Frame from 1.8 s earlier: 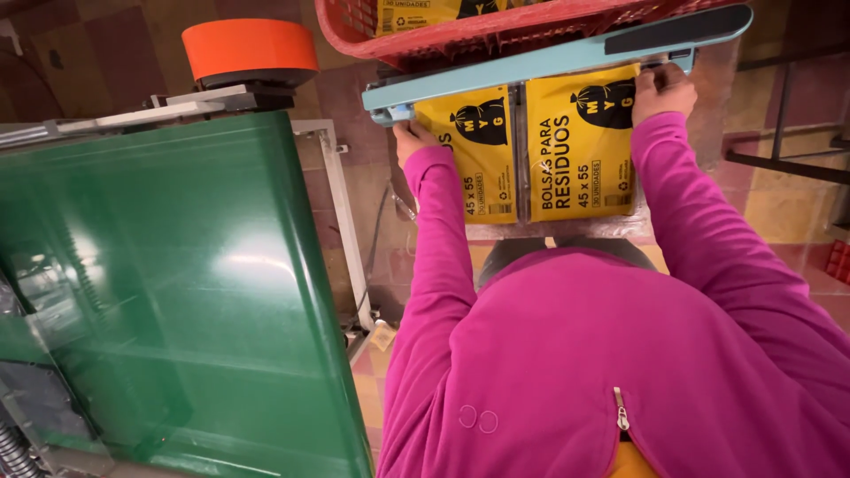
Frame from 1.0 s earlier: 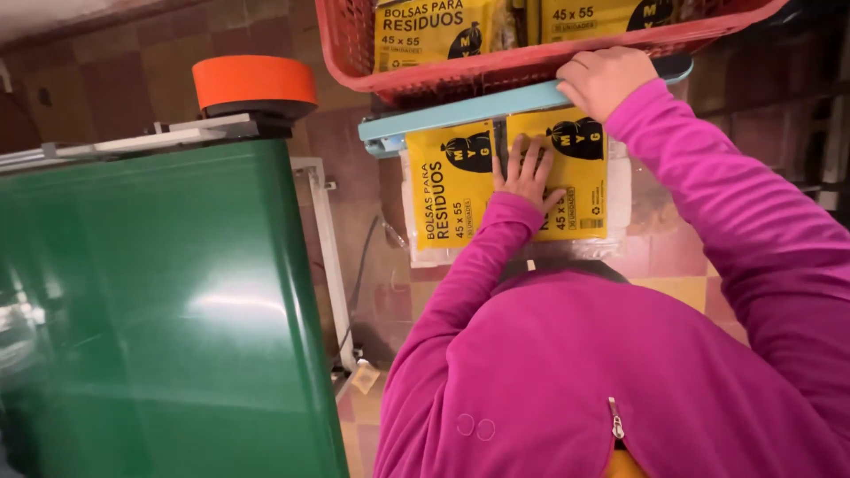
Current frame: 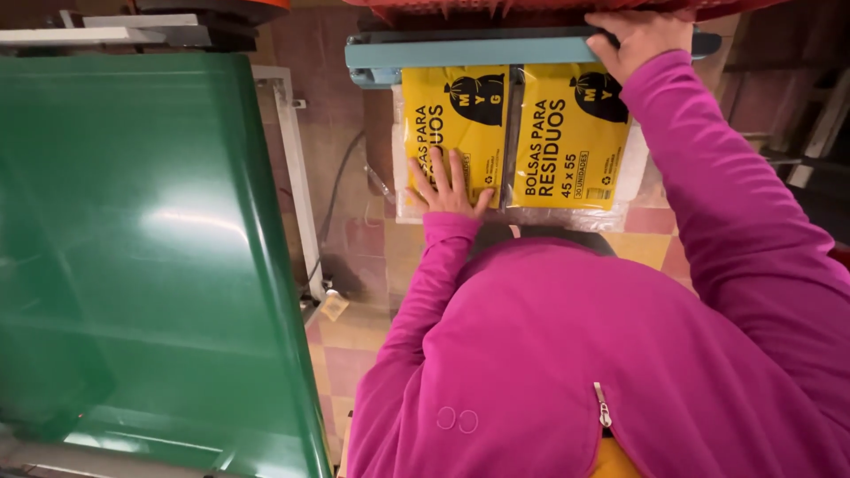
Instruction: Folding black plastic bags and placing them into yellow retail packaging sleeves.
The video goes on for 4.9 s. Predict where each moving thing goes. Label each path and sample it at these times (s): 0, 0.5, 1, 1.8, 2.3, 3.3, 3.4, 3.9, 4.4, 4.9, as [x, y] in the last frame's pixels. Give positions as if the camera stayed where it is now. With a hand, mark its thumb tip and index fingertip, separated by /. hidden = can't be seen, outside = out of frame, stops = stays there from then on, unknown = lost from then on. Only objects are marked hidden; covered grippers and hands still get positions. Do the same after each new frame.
yellow pack of trash bags: [454, 135] [456, 137] [457, 137] [458, 136] [462, 142] [552, 91] outside outside hidden hidden
yellow pack of trash bags: [571, 137] [571, 137] [571, 137] [571, 137] [568, 128] [690, 44] outside hidden hidden hidden
light blue heat sealer: [531, 52] [534, 51] [534, 54] [535, 46] [351, 124] stops
left hand: [490, 192]/[452, 151] [480, 188]/[445, 152] [447, 133]/[398, 119] [449, 132]/[409, 119] [447, 140]/[428, 129] [515, 100]/[481, 30] [516, 90]/outside [382, 241]/[359, 228] [327, 364]/[346, 366] [296, 420]/[313, 416]
right hand: [598, 42]/[599, 26] [600, 41]/[601, 22] [595, 40]/[602, 22] [600, 31]/[600, 16] [599, 118]/[660, 99] [610, 105]/[631, 51] [675, 4]/outside [620, 44]/[601, 7] [355, 252]/[351, 259] [303, 256]/[303, 257]

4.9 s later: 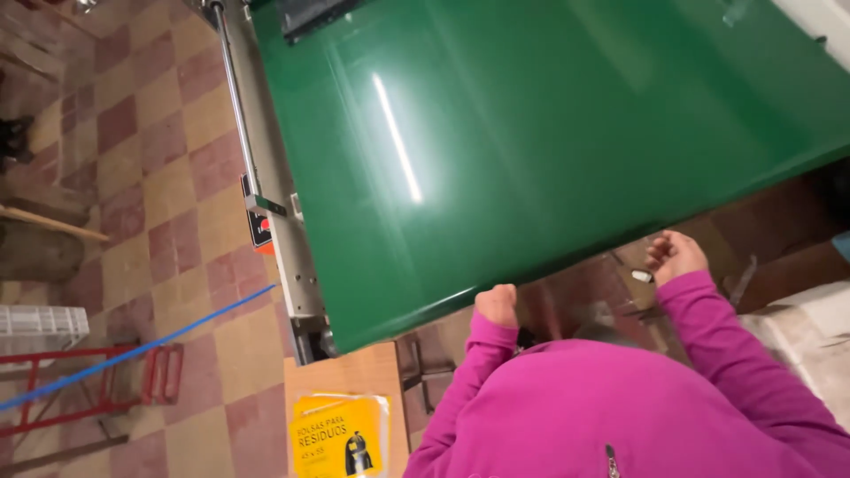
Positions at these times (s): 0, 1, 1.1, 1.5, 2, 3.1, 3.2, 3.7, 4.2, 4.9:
black plastic bag: hidden [656, 80] [665, 94] [657, 79] [606, 128] [686, 91] [700, 81] [672, 102] [692, 127] [675, 123]
black plastic bag: [316, 13] [316, 13] [316, 13] [316, 13] [316, 13] [316, 13] [316, 13] [316, 13] [316, 13] [398, 194]
left hand: [505, 287]/[505, 303] [632, 228]/[642, 193] [648, 229]/[658, 206] [591, 120]/[590, 120] [551, 144]/[549, 146] [589, 103]/[573, 103] [641, 109]/[622, 85] [616, 193]/[602, 143] [634, 110]/[637, 134] [495, 270]/[448, 229]
right hand: [671, 233]/[666, 234] [763, 232]/[725, 224] [754, 245]/[738, 226] [839, 115]/outside [586, 65]/[596, 61] [724, 124]/[723, 93] [667, 105]/[670, 68] [670, 135]/[681, 88] [723, 164]/[716, 160] [539, 208]/[527, 221]

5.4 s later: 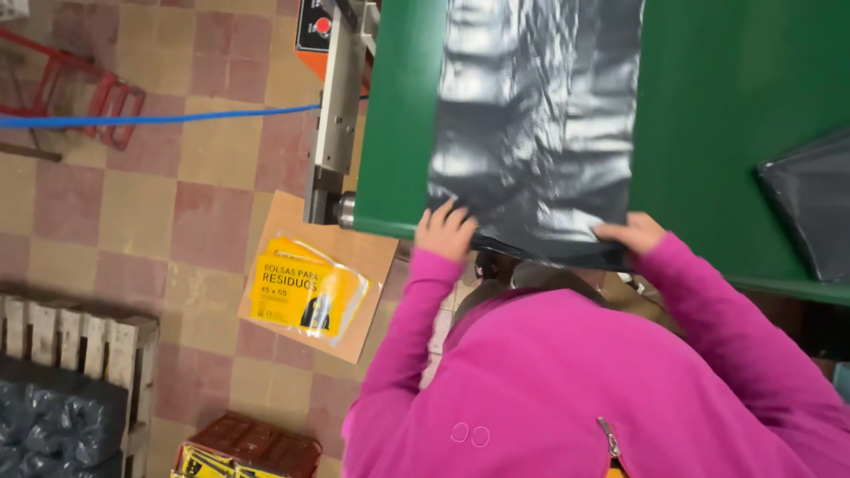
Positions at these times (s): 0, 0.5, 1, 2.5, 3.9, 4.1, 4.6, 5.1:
black plastic bag: [538, 119] [558, 92] [548, 111] [558, 146] [588, 165] [602, 166] [606, 173] [626, 223]
yellow packaging sleeve: [303, 291] [303, 291] [303, 291] [303, 291] [303, 291] [294, 290] [294, 298] [408, 170]
left hand: [467, 227]/[474, 209] [504, 80]/[493, 72] [479, 88]/[472, 92] [502, 213]/[501, 192] [391, 260]/[387, 256] [338, 306]/[328, 298] [327, 299]/[323, 301] [442, 184]/[439, 180]
right hand: [598, 223]/[594, 225] [716, 50]/[709, 66] [624, 14]/outside [544, 214]/[555, 167] [588, 155]/[587, 145] [596, 165]/[593, 146] [605, 180]/[602, 170] [657, 217]/[647, 197]

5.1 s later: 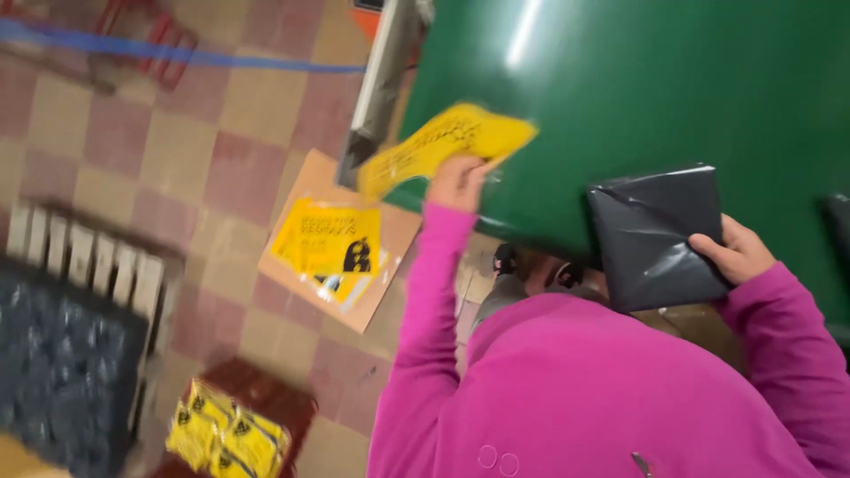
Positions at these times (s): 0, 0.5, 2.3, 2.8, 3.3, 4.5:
black plastic bag: [838, 226] [838, 226] hidden hidden hidden outside
black plastic bag: [660, 239] [672, 247] [653, 212] hidden hidden hidden
yellow packaging sleeve: [445, 149] [598, 97] [617, 175] [519, 163] [582, 137] [599, 145]
yellow packaging sleeve: [332, 239] [332, 239] [332, 239] [332, 239] [339, 227] [816, 178]
left hand: [477, 169]/[474, 164] [619, 157]/[610, 150] [560, 213]/[555, 209] [491, 219]/[479, 217] [388, 240]/[376, 236] [767, 242]/[770, 217]
right hand: [696, 238]/[690, 215] [709, 254]/[702, 231] [708, 210]/[701, 224] unknown

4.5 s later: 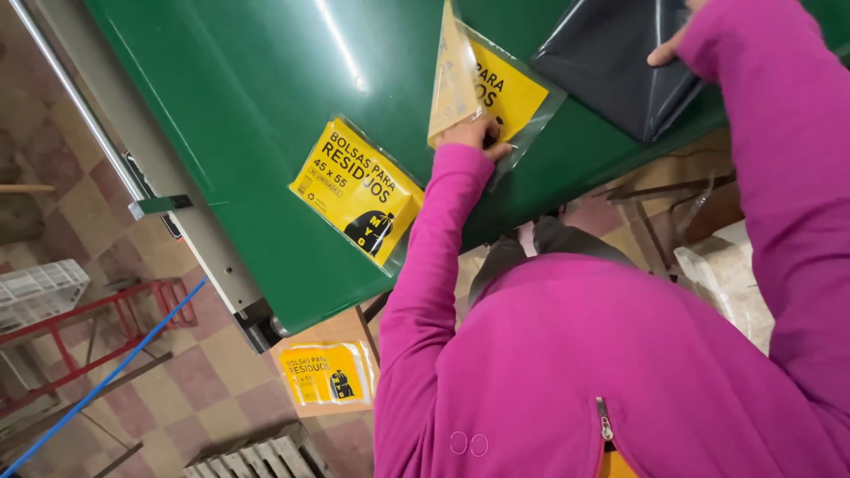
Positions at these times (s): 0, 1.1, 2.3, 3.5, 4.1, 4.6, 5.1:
black plastic bag: [624, 56] [537, 187] [524, 194] hidden hidden hidden hidden
yellow packaging sleeve: [485, 90] [457, 67] [498, 149] [342, 195] [351, 223] outside [789, 357]
left hand: [509, 155]/[492, 137] [526, 121]/[517, 101] [463, 226]/[456, 218] [383, 206]/[338, 164] [393, 231]/[351, 184] [688, 352]/[706, 323] [802, 317]/[801, 312]
right hand: [676, 77]/[697, 11] [556, 191]/[556, 165] [573, 117]/[580, 132] [428, 186]/[438, 185] [389, 235]/[396, 228] outside outside

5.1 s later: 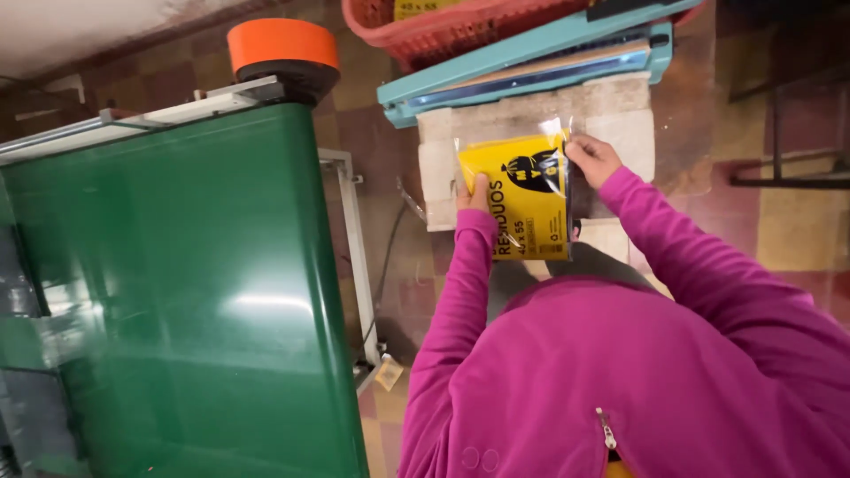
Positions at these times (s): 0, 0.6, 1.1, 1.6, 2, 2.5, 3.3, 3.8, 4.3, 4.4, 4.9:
light blue heat sealer: [531, 56] [531, 56] [531, 56] [531, 56] [531, 56] [531, 56] [557, 80] [553, 91] [559, 93] [559, 93] [566, 90]
yellow packaging sleeve: hidden [482, 183] [484, 156] stops
yellow packaging sleeve: [518, 197] [569, 164] [588, 129] [579, 129] [577, 131] [579, 125] [584, 129] [578, 132] stops
left hand: [485, 178]/[488, 172] [442, 139]/[442, 143] [430, 106]/[431, 112] [426, 99]/[428, 109] [425, 100]/[429, 108] [428, 100]/[427, 107] [572, 135]/[552, 93] [528, 194]/[497, 153] [498, 232]/[494, 199] [493, 228]/[490, 199] [474, 156]/[432, 134]
right hand: [570, 146]/[560, 142] [604, 114]/[602, 111] [639, 61]/[637, 63] [629, 58]/[628, 61] [635, 62]/[634, 59] [633, 65]/[637, 58] [593, 34]/[601, 36] [583, 59]/[598, 46] stops

